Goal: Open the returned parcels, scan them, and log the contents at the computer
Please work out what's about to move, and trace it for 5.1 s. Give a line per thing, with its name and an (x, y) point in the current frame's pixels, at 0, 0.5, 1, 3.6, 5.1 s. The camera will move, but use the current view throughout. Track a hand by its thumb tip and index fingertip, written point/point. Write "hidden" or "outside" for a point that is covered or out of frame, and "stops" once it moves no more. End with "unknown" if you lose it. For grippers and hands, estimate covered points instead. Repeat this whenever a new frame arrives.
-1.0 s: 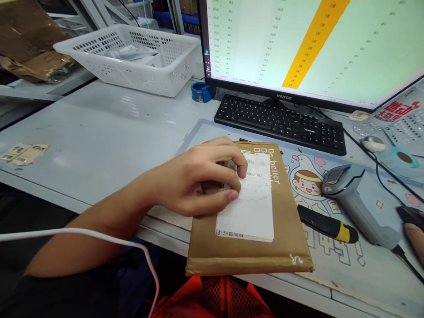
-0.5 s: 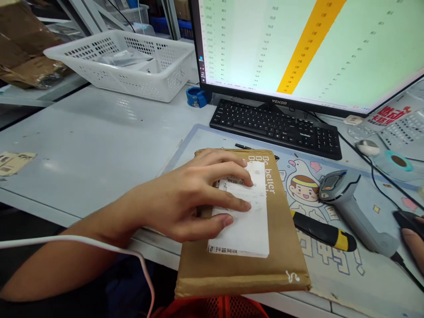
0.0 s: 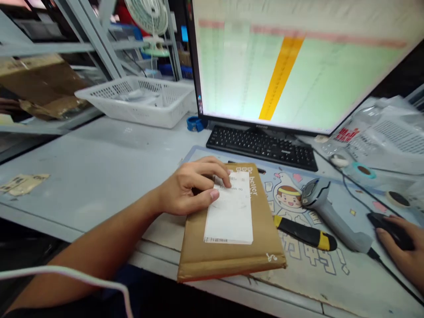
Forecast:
brown cardboard parcel with white label: (230, 221) (230, 221) (230, 221) (230, 221) (182, 216)
left hand: (217, 191)/(205, 204) (186, 143)/(183, 153) (188, 145)/(185, 149) unknown
right hand: (379, 233)/(383, 218) (374, 227)/(375, 214) (372, 225)/(370, 213) (377, 226)/(373, 213) (370, 223)/(367, 211)

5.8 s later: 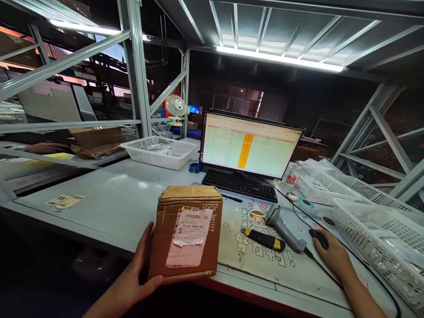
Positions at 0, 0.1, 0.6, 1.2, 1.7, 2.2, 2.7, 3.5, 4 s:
brown cardboard parcel with white label: (187, 233) (187, 234) (190, 230) (179, 209) (178, 212) (177, 211) stops
left hand: (162, 266)/(149, 224) (161, 276)/(157, 223) (165, 252)/(161, 215) (165, 234)/(148, 201) (163, 235)/(149, 207) (163, 235)/(151, 210) (162, 231)/(150, 207) stops

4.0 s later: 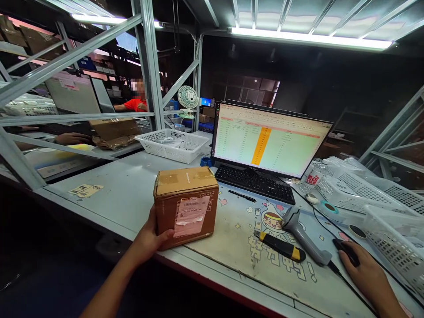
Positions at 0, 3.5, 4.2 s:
brown cardboard parcel with white label: (186, 206) (183, 199) (175, 199)
left hand: (173, 225)/(163, 200) (177, 222)/(148, 199) (173, 220)/(145, 200)

